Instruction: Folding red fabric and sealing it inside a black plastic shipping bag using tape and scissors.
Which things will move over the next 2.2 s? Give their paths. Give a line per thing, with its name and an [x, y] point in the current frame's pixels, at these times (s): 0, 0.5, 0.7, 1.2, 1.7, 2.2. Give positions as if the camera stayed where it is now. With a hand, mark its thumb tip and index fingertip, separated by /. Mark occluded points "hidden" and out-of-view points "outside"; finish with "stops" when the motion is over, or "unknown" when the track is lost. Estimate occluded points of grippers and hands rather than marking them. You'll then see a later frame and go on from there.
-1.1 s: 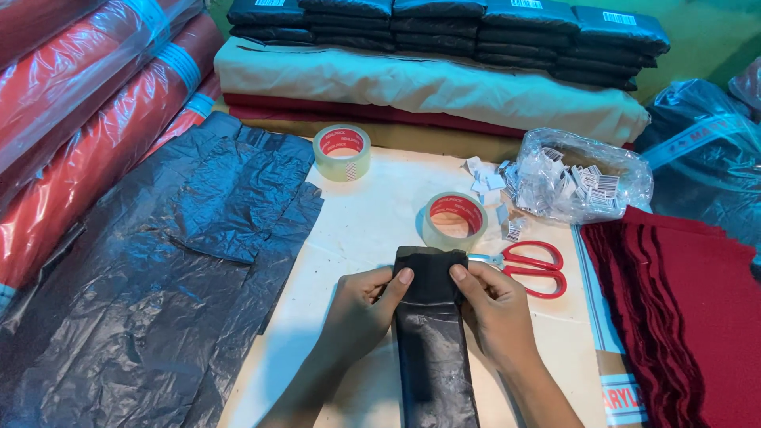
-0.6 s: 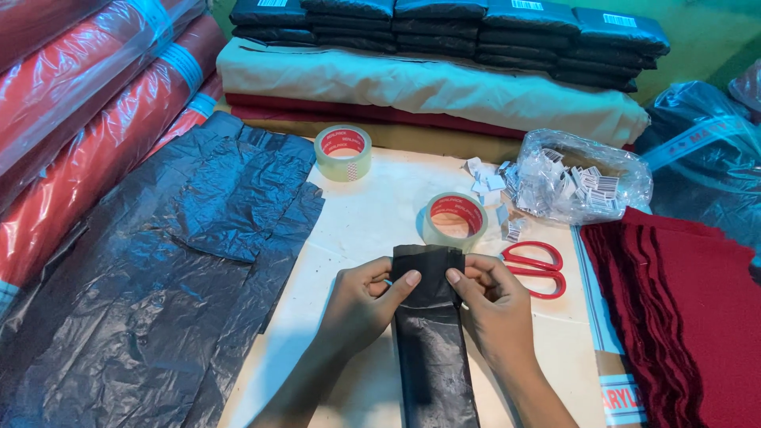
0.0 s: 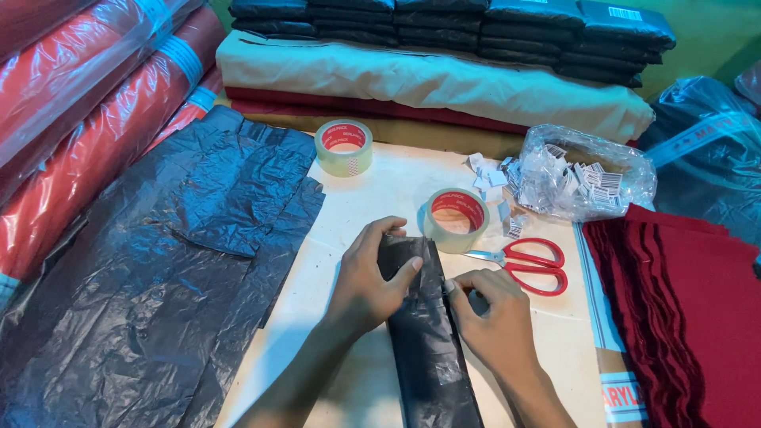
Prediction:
left hand: [417, 262]/[404, 222] [432, 285]/[447, 275] [427, 287]/[434, 283] [432, 276]/[436, 277] [422, 285]/[431, 277] [436, 282]/[442, 271]

